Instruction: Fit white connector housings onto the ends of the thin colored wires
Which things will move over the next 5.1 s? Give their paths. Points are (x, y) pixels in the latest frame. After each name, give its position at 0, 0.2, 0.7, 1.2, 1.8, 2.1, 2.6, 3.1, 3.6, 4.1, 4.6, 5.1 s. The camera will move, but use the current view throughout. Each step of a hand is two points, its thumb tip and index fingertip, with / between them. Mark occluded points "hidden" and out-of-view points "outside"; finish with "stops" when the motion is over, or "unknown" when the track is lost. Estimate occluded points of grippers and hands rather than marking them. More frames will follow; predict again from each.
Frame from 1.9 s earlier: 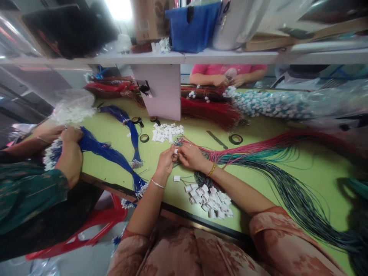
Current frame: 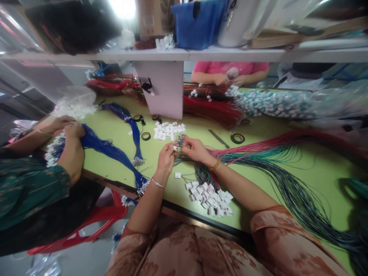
small white connector housing: (175, 148) (175, 148) (181, 153) (175, 151) (176, 150) (176, 149) (176, 149) (180, 151) (185, 151) hidden hidden hidden
small white connector housing: hidden hidden hidden hidden hidden hidden hidden hidden hidden hidden (164, 134) (173, 143)
left hand: (174, 143)/(175, 144) (175, 144)/(176, 144) (181, 147)/(182, 149) (177, 146)/(177, 148) (176, 145)/(176, 146) (176, 145)/(176, 145) (176, 144)/(177, 146) (179, 146)/(180, 147) (185, 150)/(186, 149) (193, 155)/(196, 153) (166, 141)/(167, 136) (173, 140)/(172, 140)
right hand: (184, 148)/(184, 150) (183, 149)/(184, 151) (185, 152)/(187, 156) (186, 142)/(188, 144) (181, 141)/(182, 143) (185, 148)/(186, 151) (185, 149)/(186, 151) (183, 150)/(186, 152) (187, 148)/(190, 152) (187, 152)/(186, 152) (191, 142)/(192, 145) (180, 142)/(180, 144)

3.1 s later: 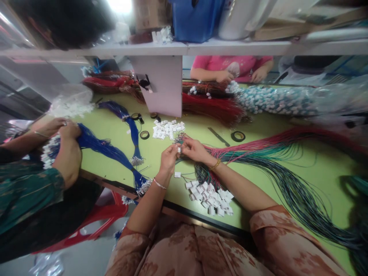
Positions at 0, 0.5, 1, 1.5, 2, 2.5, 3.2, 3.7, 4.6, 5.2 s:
small white connector housing: hidden hidden hidden (163, 132) (172, 141) (177, 144) (178, 146) (171, 150) (177, 148) (182, 151)
left hand: (179, 145)/(180, 146) (184, 149)/(186, 148) (193, 154)/(196, 151) (165, 140)/(166, 135) (172, 139)/(171, 139) (177, 144)/(175, 141) (179, 146)/(177, 145) (170, 151)/(172, 148) (177, 147)/(176, 145) (183, 148)/(181, 147)
right hand: (182, 149)/(186, 151) (186, 147)/(189, 150) (186, 151)/(186, 151) (191, 141)/(192, 143) (179, 140)/(180, 143) (183, 146)/(185, 148) (181, 147)/(184, 152) (180, 149)/(181, 150) (186, 151)/(186, 151) (184, 151)/(186, 154)

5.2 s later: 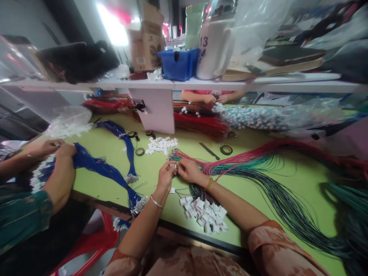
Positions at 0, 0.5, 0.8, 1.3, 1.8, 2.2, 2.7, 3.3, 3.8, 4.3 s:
left hand: (176, 164)/(175, 163) (174, 164)/(174, 163) (175, 164)/(175, 163) (174, 163)/(174, 162) (175, 163)/(175, 162) (178, 165)/(177, 163) (217, 207)/(223, 199) (165, 158)/(164, 159) (165, 153)/(166, 152) (169, 157)/(170, 156)
right hand: (178, 166)/(180, 169) (188, 152)/(188, 155) (189, 148)/(189, 149) (177, 159)/(178, 159) (179, 167)/(180, 167) (180, 167)/(182, 169) (181, 170)/(180, 172) (182, 165)/(182, 166) (171, 157)/(172, 158) (177, 162)/(177, 164)

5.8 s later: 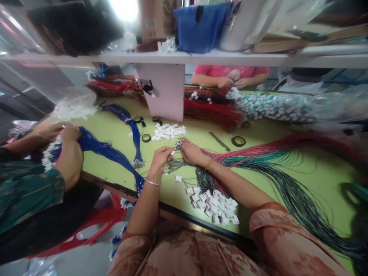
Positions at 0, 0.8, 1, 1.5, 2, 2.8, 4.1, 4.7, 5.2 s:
small white connector housing: (173, 153) (178, 150) (180, 150) (181, 152) (180, 153) (180, 150) hidden hidden hidden
small white connector housing: hidden hidden hidden hidden hidden hidden hidden (166, 137) (178, 145)
left hand: (174, 149)/(173, 151) (177, 145)/(178, 147) (181, 147)/(180, 147) (182, 147)/(182, 148) (181, 148)/(181, 149) (180, 147)/(180, 147) (197, 158)/(200, 154) (171, 137)/(171, 139) (177, 143)/(177, 142)
right hand: (183, 153)/(182, 152) (185, 150)/(188, 154) (184, 150)/(188, 154) (186, 148)/(187, 152) (197, 137)/(197, 139) (186, 150)/(191, 154) unknown

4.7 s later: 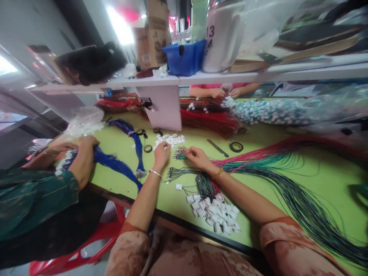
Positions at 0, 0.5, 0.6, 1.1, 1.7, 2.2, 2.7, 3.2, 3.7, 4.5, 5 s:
small white connector housing: (166, 146) (176, 154) (177, 155) (179, 157) (177, 159) (176, 162) (176, 158) (175, 158) (176, 157) stops
left hand: (170, 146)/(171, 149) (176, 152)/(175, 151) (177, 152)/(176, 152) (180, 153)/(178, 158) (178, 155)/(176, 159) (177, 157)/(175, 161) (176, 154)/(176, 156) (175, 153)/(176, 154) (176, 153)/(177, 154) stops

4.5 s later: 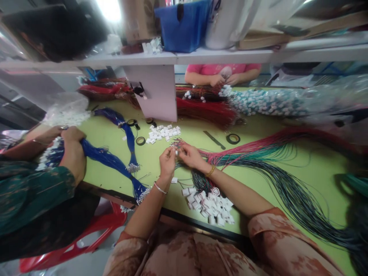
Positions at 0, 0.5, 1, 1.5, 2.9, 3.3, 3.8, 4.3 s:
left hand: (176, 148)/(177, 149) (174, 147)/(174, 148) (177, 148)/(178, 150) (175, 148)/(176, 149) (178, 148)/(179, 149) (180, 149)/(181, 150) (228, 201)/(232, 195) unknown
right hand: (179, 152)/(183, 156) (178, 152)/(182, 155) (182, 145)/(185, 151) (191, 139)/(193, 142) (183, 154)/(186, 156) (183, 156)/(187, 158) (180, 163)/(181, 160) (186, 160)/(186, 162)

